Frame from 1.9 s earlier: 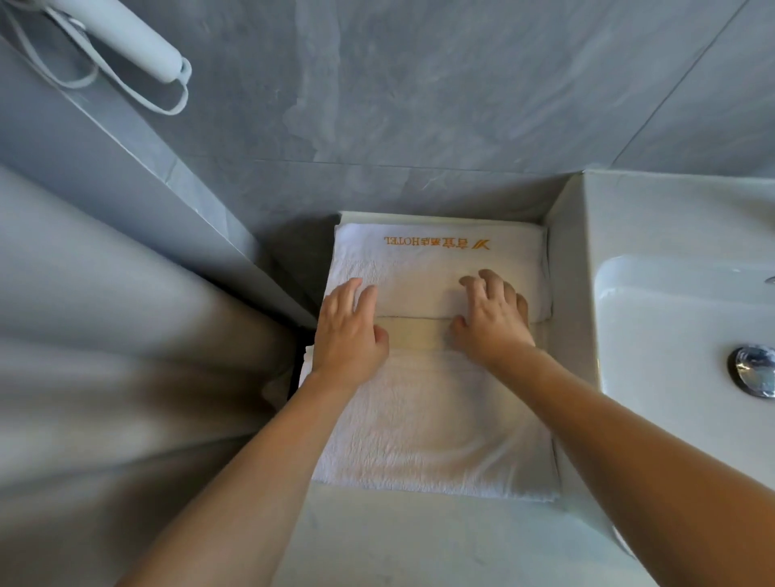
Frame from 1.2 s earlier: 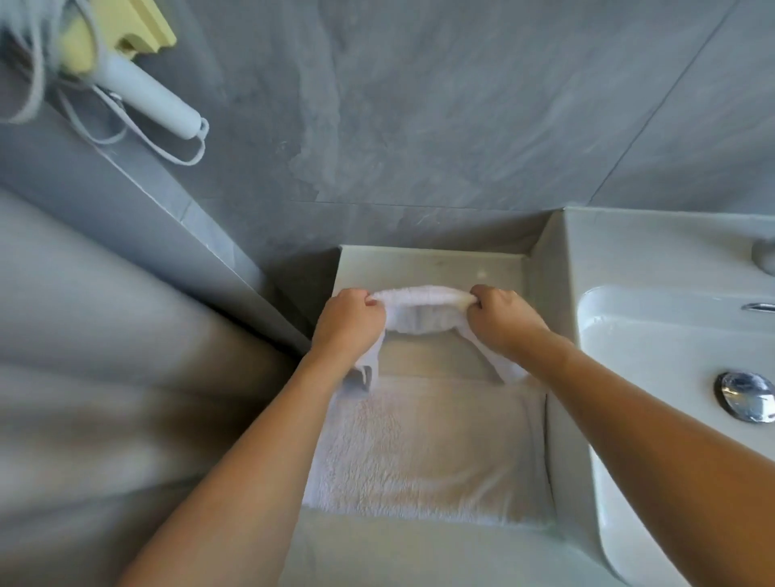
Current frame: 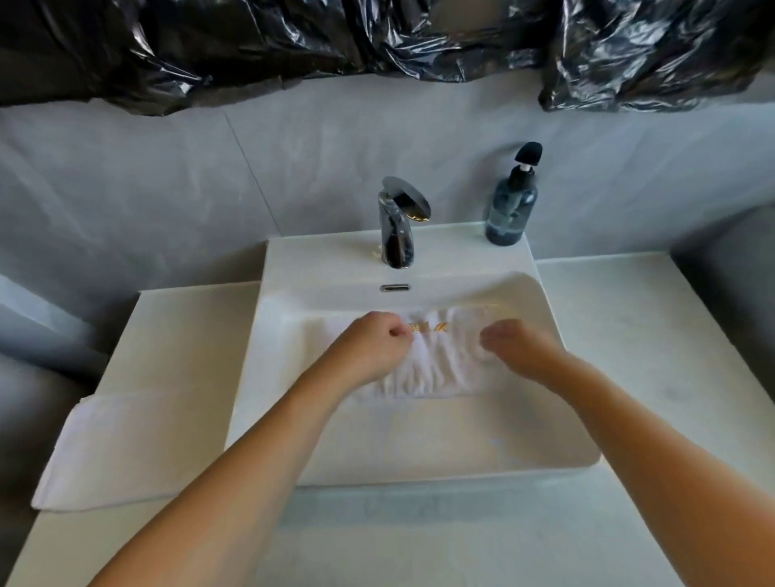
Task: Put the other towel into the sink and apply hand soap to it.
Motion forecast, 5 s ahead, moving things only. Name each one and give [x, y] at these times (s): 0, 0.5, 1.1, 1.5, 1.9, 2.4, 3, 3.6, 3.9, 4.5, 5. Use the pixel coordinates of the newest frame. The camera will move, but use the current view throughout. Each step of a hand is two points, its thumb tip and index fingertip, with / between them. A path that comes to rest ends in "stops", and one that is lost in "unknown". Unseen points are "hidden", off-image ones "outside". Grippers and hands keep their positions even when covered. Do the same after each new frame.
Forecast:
white towel with gold hotel logo: [430, 355] [431, 337] stops
blue soap pump bottle: [511, 206] [511, 206] [480, 286] [387, 396] [384, 395] [377, 396] [428, 375] [511, 210] stops
left hand: [403, 337]/[405, 348] [513, 156]/[506, 180] [502, 225]/[492, 268] [391, 339]/[402, 370] [385, 339]/[393, 366] [378, 343]/[386, 364] [429, 330]/[444, 351] [519, 155]/[520, 192] [505, 163]/[519, 189] [368, 305]/[377, 308] [351, 326]/[357, 334]
right hand: [483, 342]/[479, 348] [543, 171]/[529, 204] [500, 239]/[490, 279] [402, 346]/[399, 386] [397, 344]/[393, 381] [387, 349]/[393, 386] [444, 335]/[439, 373] [527, 216]/[520, 218] [535, 213]/[531, 213] [428, 189]/[415, 231] [417, 194]/[413, 214]

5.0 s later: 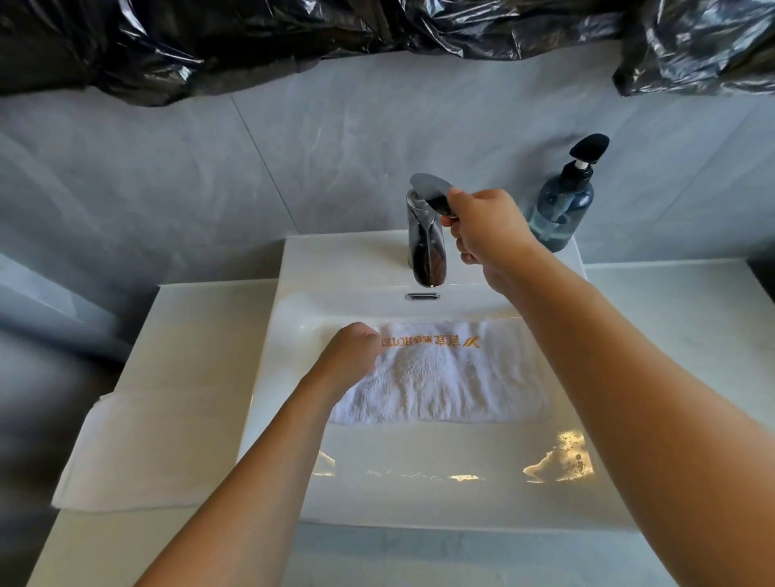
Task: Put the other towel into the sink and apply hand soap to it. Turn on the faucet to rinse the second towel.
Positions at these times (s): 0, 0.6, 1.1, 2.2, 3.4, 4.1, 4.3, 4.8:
left hand: [372, 341]/[378, 348] [373, 365]/[379, 372] [387, 372]/[382, 363] [382, 367]/[384, 365] [403, 329]/[407, 329] [436, 360]/[436, 346] [430, 344]/[422, 351] [410, 338]/[402, 315]
right hand: [454, 197]/[447, 221] [455, 198]/[446, 215] [455, 198]/[448, 213] [484, 322]/[480, 316] [468, 338]/[472, 337] [459, 337]/[455, 333] [456, 358]/[458, 367] [457, 349]/[454, 322]

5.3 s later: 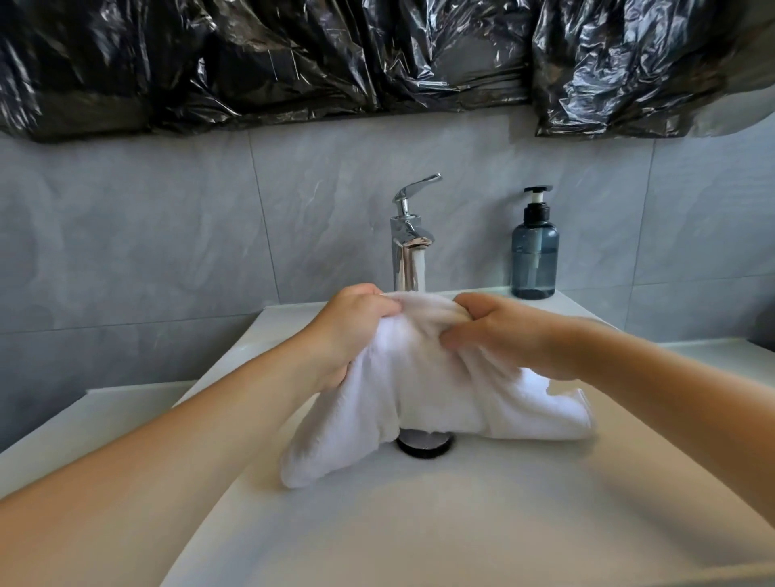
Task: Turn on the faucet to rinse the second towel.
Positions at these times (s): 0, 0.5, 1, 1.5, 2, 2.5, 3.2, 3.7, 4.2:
white towel with gold hotel logo: [426, 369] [443, 415] [437, 423] [428, 425] [438, 397] [430, 383] [440, 416] [420, 406] [416, 398]
left hand: [395, 309]/[389, 312] [427, 390]/[430, 369] [410, 381]/[394, 397] [409, 372]/[395, 392] [391, 392]/[380, 388] [385, 348]/[375, 347] [416, 390]/[403, 395] [363, 338]/[357, 353] [377, 341]/[377, 348]
right hand: [438, 338]/[440, 333] [474, 371]/[475, 381] [471, 410]/[469, 415] [438, 403]/[447, 409] [463, 354]/[472, 357] [461, 341]/[450, 329] [453, 401]/[457, 415] [438, 420]/[450, 407] [430, 414]/[431, 366]

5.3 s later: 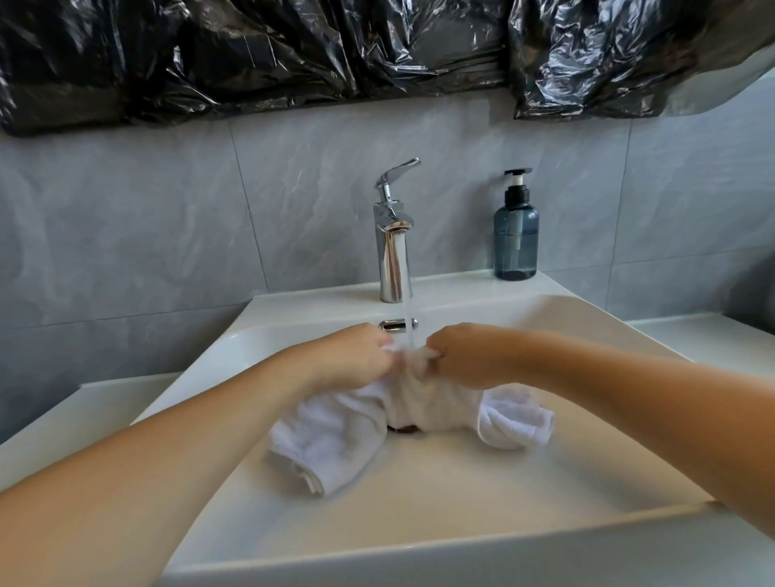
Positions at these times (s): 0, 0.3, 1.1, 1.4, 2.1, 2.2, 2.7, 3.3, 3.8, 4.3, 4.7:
white towel with gold hotel logo: [412, 393] [410, 387] [435, 335] [429, 348] [436, 399] [439, 408] [449, 406] [402, 408] [419, 420] [427, 419] [421, 417]
left hand: [399, 359]/[385, 370] [374, 377]/[360, 370] [364, 276]/[376, 273] [367, 269]/[374, 279] [409, 343]/[408, 360] [420, 368]/[410, 382] [418, 394]/[390, 380] [361, 314]/[359, 320] [384, 366]/[392, 372] [393, 368]/[380, 370] [365, 349]/[373, 347]
right hand: [435, 359]/[436, 371] [467, 337]/[449, 332] [444, 288]/[444, 303] [413, 319]/[410, 325] [456, 371]/[451, 368] [437, 366]/[437, 371] [458, 353]/[427, 351] [417, 384]/[428, 364] [429, 412]/[443, 410] [439, 369]/[459, 374] [458, 364]/[455, 375]

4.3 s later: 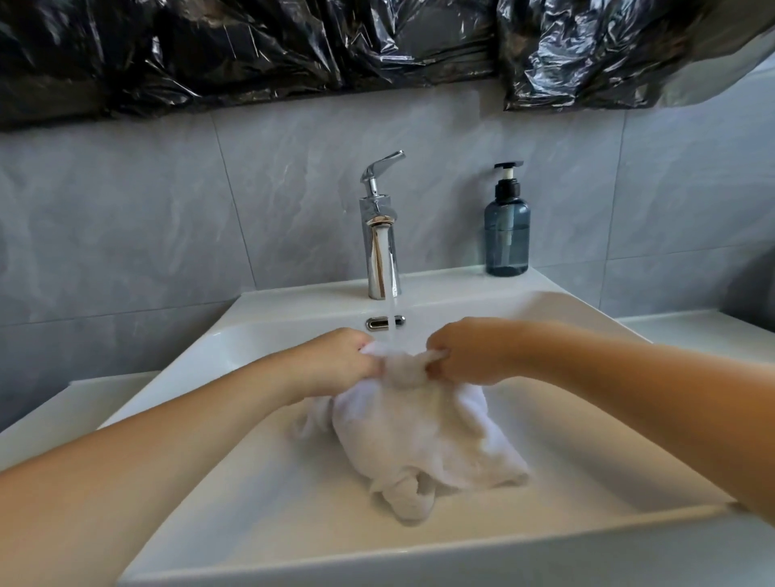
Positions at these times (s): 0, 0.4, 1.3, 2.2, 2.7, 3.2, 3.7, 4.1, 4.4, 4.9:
white towel with gold hotel logo: [412, 418] [405, 416] [397, 407] [410, 412] [409, 389] [411, 410] [404, 423] [402, 432] [405, 401] [420, 395]
left hand: [378, 366]/[363, 368] [350, 347]/[358, 344] [387, 324]/[375, 330] [400, 365]/[380, 382] [377, 308]/[369, 318] [397, 363]/[380, 382] [386, 373]/[376, 388] [393, 374]/[378, 392] [366, 383]/[346, 387] [385, 349]/[370, 352]
right hand: [425, 367]/[445, 372] [444, 362]/[442, 373] [412, 367]/[434, 373] [424, 355]/[433, 371] [414, 361]/[420, 355] [421, 365]/[423, 366] [413, 380]/[415, 389] [419, 375]/[419, 381] [448, 359]/[445, 353] [431, 355]/[429, 350]

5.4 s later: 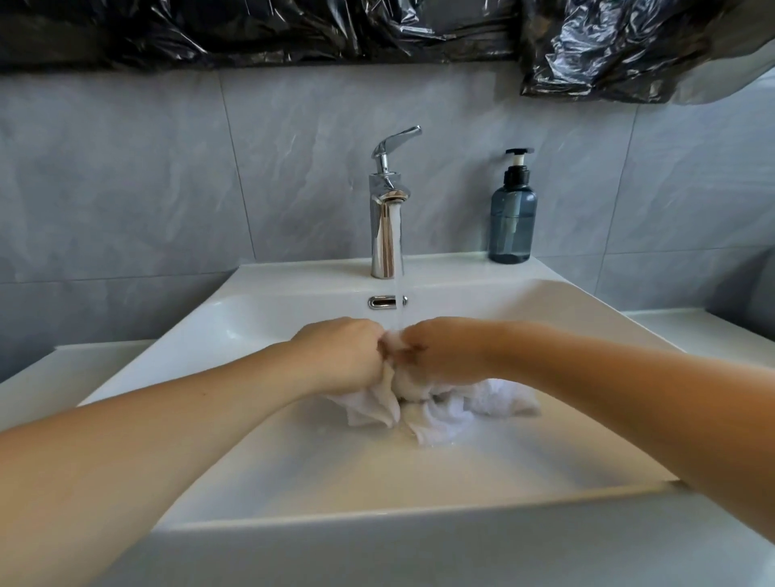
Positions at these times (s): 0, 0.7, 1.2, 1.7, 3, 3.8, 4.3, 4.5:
white towel with gold hotel logo: [421, 393] [425, 382] [421, 374] [421, 396] [453, 370] [393, 386] [384, 383] [398, 385]
left hand: [376, 345]/[385, 361] [399, 376]/[373, 374] [347, 306]/[345, 299] [421, 341]/[409, 367] [451, 403]/[428, 406] [411, 340]/[395, 362] [370, 335]/[359, 351] [432, 354]/[378, 333]
right hand: [408, 370]/[412, 372] [448, 328]/[433, 329] [403, 353]/[401, 329] [404, 364]/[417, 355] [484, 338]/[443, 339] [439, 340]/[435, 340] [412, 348]/[418, 364] [427, 339]/[432, 361]

